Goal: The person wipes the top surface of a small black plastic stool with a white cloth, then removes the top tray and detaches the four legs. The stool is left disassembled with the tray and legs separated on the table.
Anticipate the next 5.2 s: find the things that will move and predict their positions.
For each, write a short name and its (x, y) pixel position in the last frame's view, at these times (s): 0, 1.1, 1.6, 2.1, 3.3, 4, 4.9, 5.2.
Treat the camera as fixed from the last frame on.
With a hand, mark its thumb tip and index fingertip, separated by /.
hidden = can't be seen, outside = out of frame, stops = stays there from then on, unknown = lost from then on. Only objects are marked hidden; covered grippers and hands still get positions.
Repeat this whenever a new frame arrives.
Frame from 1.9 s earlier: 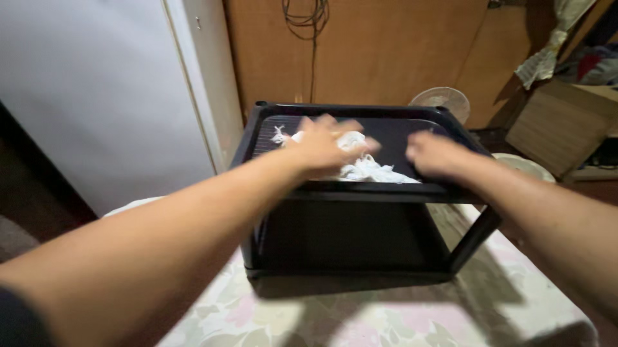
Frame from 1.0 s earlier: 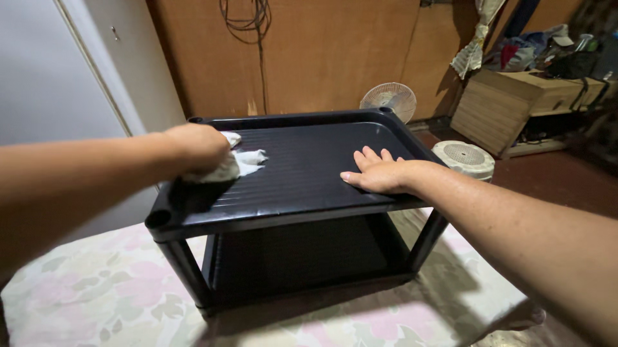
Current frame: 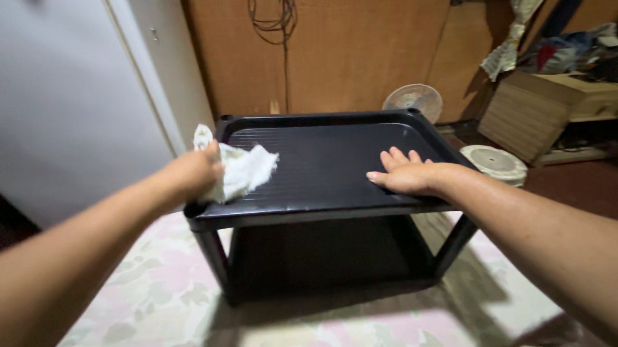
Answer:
white cloth: (237, 169) (227, 192) (383, 198) (280, 205) (394, 148) (394, 134) (402, 156) (428, 131)
left hand: (221, 165)/(214, 145) (205, 193)/(194, 173) (385, 195)/(376, 190) (263, 226)/(254, 213) (213, 172)/(201, 133) (205, 183)/(197, 135) (203, 187)/(193, 137) (206, 184)/(198, 135)
right hand: (370, 175)/(384, 153) (369, 174)/(383, 151) (369, 183)/(384, 151) (367, 173)/(382, 151) (388, 152)/(395, 145) (390, 148)/(398, 133) (398, 151)/(396, 139) (414, 108)/(415, 105)

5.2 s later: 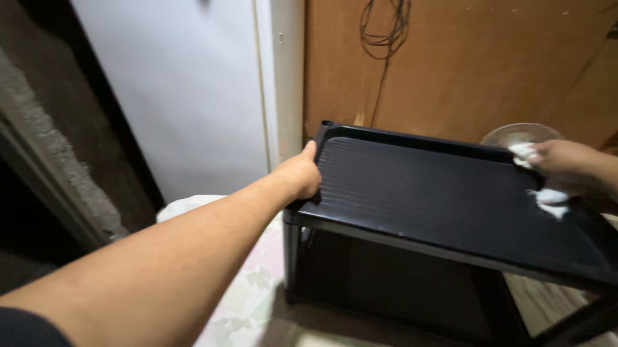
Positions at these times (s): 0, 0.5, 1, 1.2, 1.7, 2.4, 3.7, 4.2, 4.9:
white cloth: (543, 181) (559, 207) (407, 198) (385, 200) (502, 226) (485, 223) outside (604, 317) outside
black plastic two-tier stool: (430, 222) (430, 222) (430, 222) (430, 222) (430, 222) (430, 222) (419, 226) (420, 225) (411, 221)
left hand: (307, 182)/(308, 138) (308, 178)/(305, 138) (310, 178)/(310, 138) (310, 176)/(309, 138) (311, 176)/(309, 137) (319, 171)/(311, 138) (317, 168)/(313, 145) (315, 170)/(306, 142) (310, 170)/(306, 147)
right hand: (531, 153)/(532, 149) (556, 201)/(557, 199) (407, 217)/(414, 218) (399, 224)/(397, 217) (503, 239)/(504, 243) (513, 219)/(503, 229) outside (601, 307)/(602, 312) outside

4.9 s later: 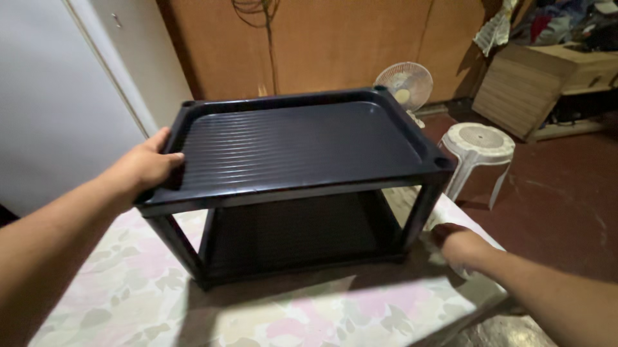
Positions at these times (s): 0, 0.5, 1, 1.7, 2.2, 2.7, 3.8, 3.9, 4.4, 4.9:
white cloth: (422, 241) (381, 282) (156, 139) outside (84, 265) (117, 306) (137, 286) stops
black plastic two-tier stool: (295, 175) (302, 176) (260, 197) (288, 189) (282, 184) (282, 182) (290, 171) (288, 168) (280, 166) (302, 166)
left hand: (182, 155)/(174, 132) (192, 156)/(188, 137) (214, 116)/(195, 47) (32, 216)/(32, 184) (124, 271)/(126, 239) (158, 265)/(158, 246) (178, 218)/(169, 188) (178, 219)/(169, 188) (180, 223)/(170, 195) (239, 192)/(233, 126)
right hand: (448, 253)/(438, 248) (373, 249)/(376, 256) (209, 67)/(194, 82) (184, 221)/(179, 182) (188, 218)/(176, 182) (190, 215)/(179, 180) (179, 205)/(172, 198) (180, 206)/(173, 199) (174, 214)/(186, 191) (462, 141)/(454, 141)

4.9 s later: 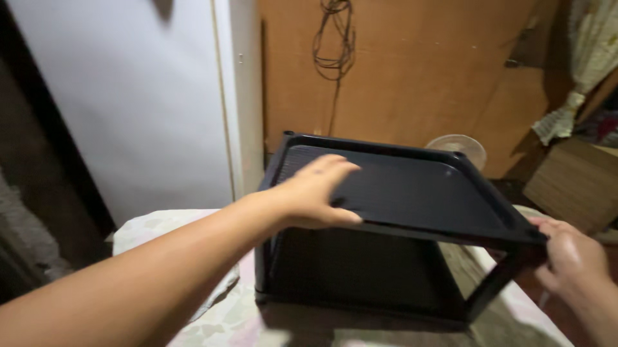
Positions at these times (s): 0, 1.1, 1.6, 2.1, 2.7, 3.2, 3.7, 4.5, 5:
black plastic two-tier stool: (381, 212) (375, 194) (365, 211) (371, 216) (366, 216) (374, 213) (371, 210) (369, 207) (364, 213)
left hand: (353, 222)/(355, 166) (428, 210)/(462, 182) (438, 233)/(449, 219) (281, 207)/(255, 180) (284, 240)/(284, 232) (279, 234)/(277, 222) (253, 237)/(251, 170) (434, 249)/(472, 216) (509, 251)/(519, 237)
right hand: (546, 224)/(537, 222) (497, 214)/(498, 196) (486, 253)/(484, 233) (404, 179)/(400, 179) (274, 233)/(259, 222) (272, 221)/(233, 213) (452, 173)/(444, 163) (509, 280)/(495, 255) (499, 263)/(500, 254)

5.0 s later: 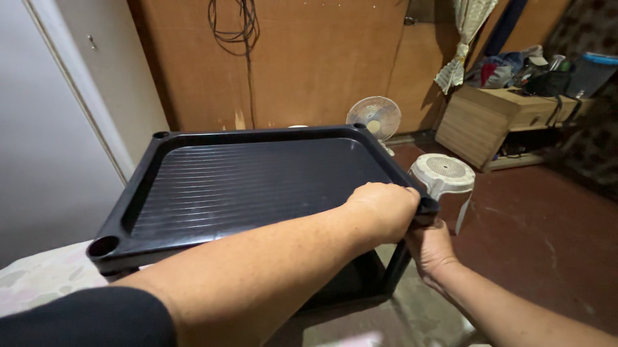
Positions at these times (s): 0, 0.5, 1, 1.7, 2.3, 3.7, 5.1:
black plastic two-tier stool: (266, 207) (266, 201) (280, 208) (283, 203) (256, 213) (258, 214) (281, 218)
left hand: (396, 222)/(404, 205) (405, 237)/(391, 200) (158, 173)/(136, 165) (119, 175)/(79, 164) (233, 223)/(171, 206) (193, 165)/(194, 141) (161, 299)/(167, 244)
right hand: (398, 227)/(398, 218) (397, 236)/(389, 220) (389, 167)/(392, 164) (392, 184)/(383, 183) (344, 235)/(335, 223) (194, 344)/(212, 318) (186, 251)/(172, 261)

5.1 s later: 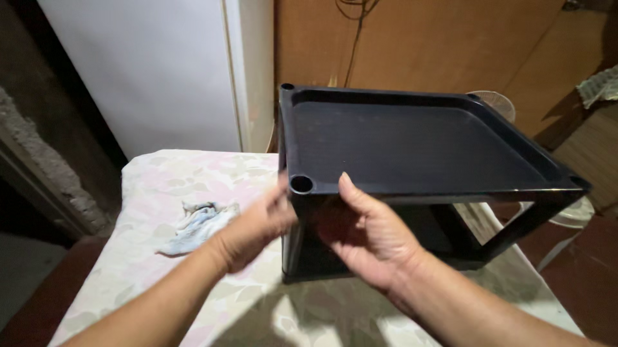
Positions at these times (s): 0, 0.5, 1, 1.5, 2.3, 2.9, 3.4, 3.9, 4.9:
black plastic two-tier stool: (406, 178) (404, 178) (409, 180) (407, 180) (404, 175) (381, 175) (392, 173) (394, 165) (388, 167)
left hand: (302, 215)/(299, 173) (328, 222)/(332, 207) (320, 212)/(313, 219) (311, 207)/(313, 210) (317, 207)/(309, 210) (342, 283)/(329, 275) (515, 171)/(513, 185) (505, 157)/(513, 163) (435, 150)/(432, 148)
right hand: (347, 179)/(323, 186) (338, 167)/(324, 185) (383, 172)/(377, 173) (339, 167)/(328, 172) (433, 190)/(407, 200) (500, 213)/(505, 207) (506, 211)/(507, 199) (510, 209)/(513, 193) (500, 211)/(509, 206)

